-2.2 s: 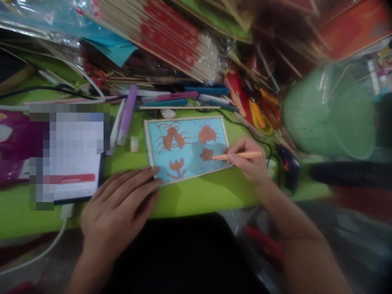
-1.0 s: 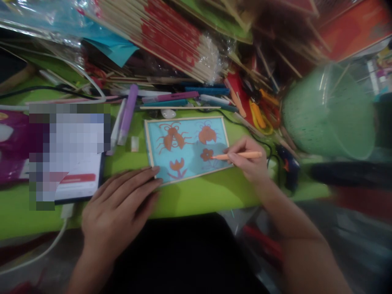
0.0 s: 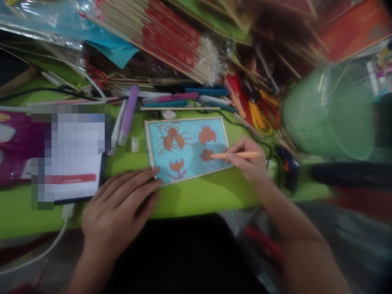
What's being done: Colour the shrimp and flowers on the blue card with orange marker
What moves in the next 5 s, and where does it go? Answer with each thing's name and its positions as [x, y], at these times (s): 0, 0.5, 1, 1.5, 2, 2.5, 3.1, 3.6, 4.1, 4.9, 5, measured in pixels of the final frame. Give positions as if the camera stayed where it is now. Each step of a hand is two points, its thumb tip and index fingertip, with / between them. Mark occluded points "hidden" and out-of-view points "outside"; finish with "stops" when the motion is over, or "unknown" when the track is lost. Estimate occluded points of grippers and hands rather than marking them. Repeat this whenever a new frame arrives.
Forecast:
orange marker: [236, 156] [234, 155] [233, 155] [233, 155] [234, 155] [234, 155] [246, 151] [247, 161] [245, 162] stops
right hand: [225, 154]/[228, 156] [224, 154]/[227, 154] [223, 154]/[226, 155] [223, 154]/[226, 155] [223, 154]/[226, 155] [223, 154]/[226, 155] [238, 150]/[238, 148] [237, 159]/[241, 160] [237, 159]/[239, 162] [234, 162]/[237, 164] [234, 162]/[237, 164]

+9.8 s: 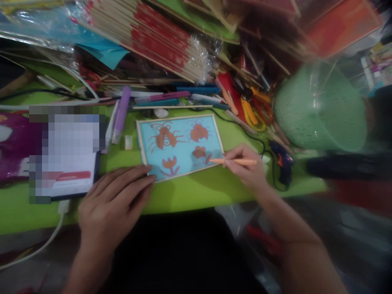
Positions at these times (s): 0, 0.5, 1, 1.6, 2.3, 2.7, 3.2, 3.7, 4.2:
orange marker: [233, 162] [236, 158] [231, 163] [228, 164] [222, 166] [222, 166] [227, 164] [230, 164] [226, 165]
right hand: [224, 160]/[227, 162] [227, 157]/[230, 158] [220, 163]/[223, 163] [218, 165]/[221, 165] [213, 168]/[216, 166] [213, 168]/[215, 166] [217, 165]/[220, 165] [220, 164]/[223, 164] [217, 166]/[220, 166]

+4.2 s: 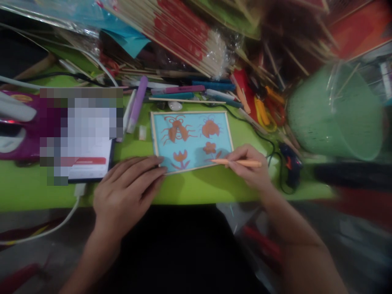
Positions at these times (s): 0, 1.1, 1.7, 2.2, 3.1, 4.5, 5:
orange marker: [236, 163] [238, 162] [236, 163] [232, 163] [242, 160] [264, 150] [265, 152]
left hand: [160, 176]/[167, 171] [159, 177]/[166, 171] [159, 177]/[167, 171] [159, 177]/[167, 171] [159, 176]/[166, 171] [186, 200]/[192, 190] unknown
right hand: [227, 162]/[230, 163] [228, 162]/[231, 163] [227, 163]/[230, 163] [223, 165]/[225, 163] [233, 159]/[236, 160] [261, 146]/[250, 141] [265, 148]/[252, 144]

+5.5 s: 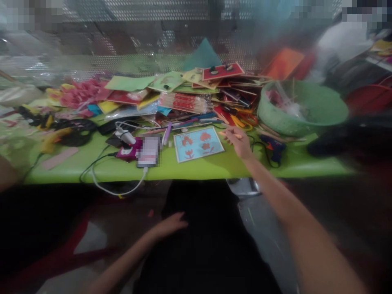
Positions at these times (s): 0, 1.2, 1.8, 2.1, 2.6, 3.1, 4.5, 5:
orange marker: [230, 128] [234, 133] [219, 121] [220, 123] [219, 126] [219, 126] [224, 130] hidden
left hand: [191, 228]/[195, 226] [176, 166]/[183, 161] [176, 164]/[179, 163] [175, 164]/[180, 163] [177, 164]/[182, 162] [178, 161]/[181, 160] [167, 148]/[171, 147] [185, 140]/[190, 137]
right hand: [226, 132]/[224, 135] [233, 129]/[228, 131] [222, 115]/[218, 122] [223, 117]/[220, 123] [219, 122]/[216, 126] [219, 124]/[217, 126] [221, 128]/[222, 127] unknown

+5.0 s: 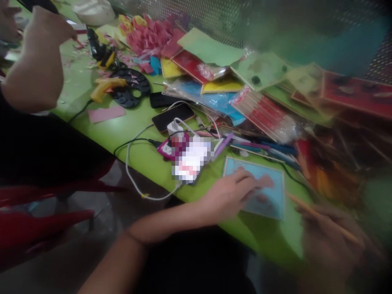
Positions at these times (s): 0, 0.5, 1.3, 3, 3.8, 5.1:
orange marker: hidden hidden [290, 201] [279, 212] [315, 192] [319, 165]
small translucent marker cap: hidden [267, 185] [254, 184] hidden [291, 174] [288, 155]
left hand: [253, 192]/[260, 188] [248, 187]/[259, 184] [243, 184]/[255, 184] [258, 203]/[259, 201] [246, 191]/[252, 182] [227, 192]/[244, 186]

